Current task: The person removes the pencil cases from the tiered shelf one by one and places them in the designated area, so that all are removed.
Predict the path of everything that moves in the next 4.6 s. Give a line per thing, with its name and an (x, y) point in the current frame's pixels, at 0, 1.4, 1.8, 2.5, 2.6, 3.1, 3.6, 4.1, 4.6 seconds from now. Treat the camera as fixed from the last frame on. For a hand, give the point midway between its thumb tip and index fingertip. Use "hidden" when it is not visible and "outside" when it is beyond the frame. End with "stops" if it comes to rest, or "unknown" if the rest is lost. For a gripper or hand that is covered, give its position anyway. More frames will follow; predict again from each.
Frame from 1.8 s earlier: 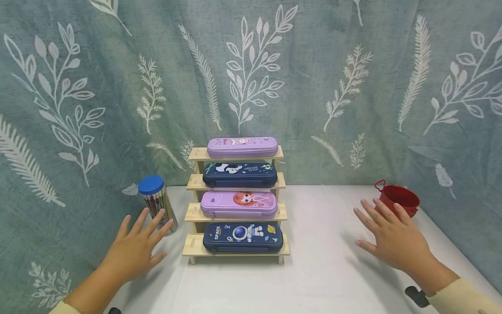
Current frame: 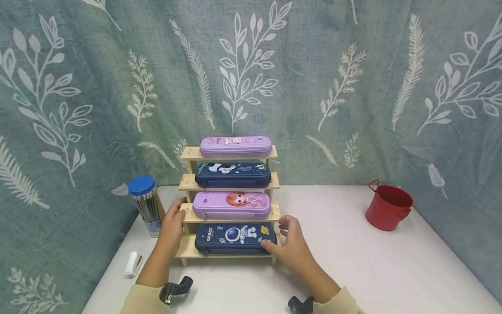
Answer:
navy astronaut pencil case: (235, 237) (237, 237) (239, 240) (252, 246) (256, 246) (276, 245) (308, 237) (325, 236) (325, 225)
right hand: (277, 226) (268, 235) (269, 236) (281, 236) (285, 235) (304, 236) (334, 231) (351, 232) (350, 223)

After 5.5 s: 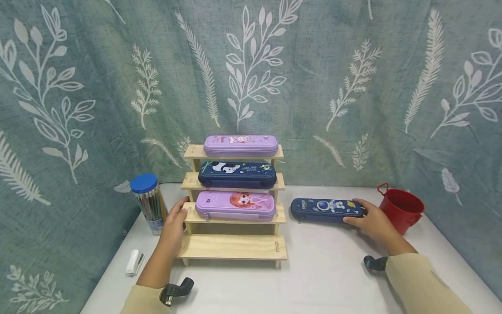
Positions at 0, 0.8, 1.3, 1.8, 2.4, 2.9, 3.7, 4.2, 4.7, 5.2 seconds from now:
purple pencil case with red-haired girl: (235, 204) (235, 204) (235, 204) (235, 204) (235, 204) (235, 204) (235, 204) (236, 206) (240, 213) (249, 218)
right hand: (350, 208) (350, 209) (340, 206) (297, 207) (270, 206) (264, 203) (263, 204) (264, 206) (269, 212) (278, 216)

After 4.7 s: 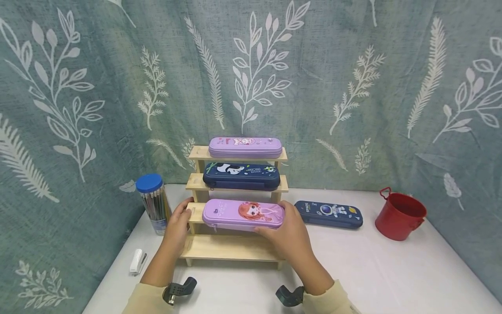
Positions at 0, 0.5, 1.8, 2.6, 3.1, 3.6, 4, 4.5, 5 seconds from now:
purple pencil case with red-haired girl: (243, 214) (252, 220) (290, 220) (323, 218) (339, 224) (337, 235) stops
right hand: (272, 213) (281, 218) (318, 217) (349, 219) (364, 225) (361, 234) (360, 233) (360, 231) (362, 229)

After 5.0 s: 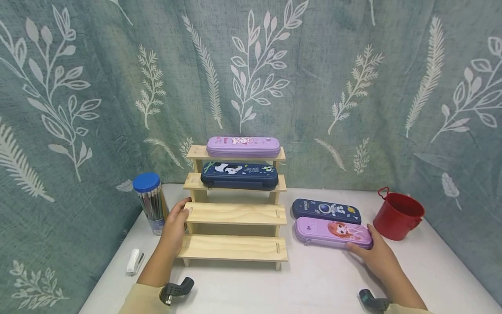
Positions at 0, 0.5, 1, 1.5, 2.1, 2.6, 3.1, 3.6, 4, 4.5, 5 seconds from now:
navy panda pencil case: (239, 174) (239, 174) (239, 174) (239, 175) (239, 174) (240, 177) (242, 184) (248, 191) (252, 200) (266, 209) (283, 218)
right hand: (360, 229) (338, 207) (287, 179) (267, 173) (265, 172) (267, 175) (270, 181) (275, 188) (279, 195) (292, 205) (309, 214)

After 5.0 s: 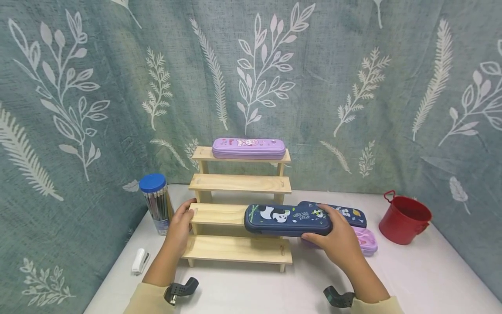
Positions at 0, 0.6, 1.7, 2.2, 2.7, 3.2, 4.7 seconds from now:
navy panda pencil case: (288, 220) (317, 228) (347, 256) (348, 264) (349, 261) (348, 258) (318, 254)
right hand: (314, 216) (341, 225) (373, 252) (372, 261) (372, 259) (372, 258) (288, 157)

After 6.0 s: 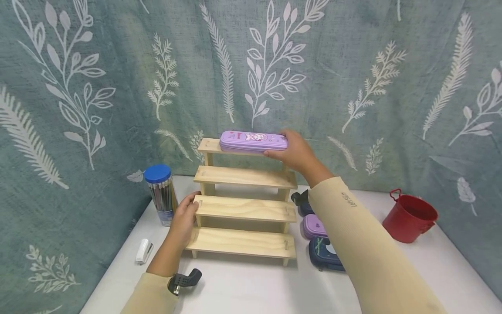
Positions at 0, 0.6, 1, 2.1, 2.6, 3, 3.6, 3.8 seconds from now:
purple bunny pencil case: (254, 141) (257, 148) (261, 162) (284, 210) (301, 227) (321, 233) (350, 253) (355, 260)
right hand: (276, 145) (281, 153) (286, 164) (308, 209) (324, 226) (341, 233) (371, 254) (375, 260)

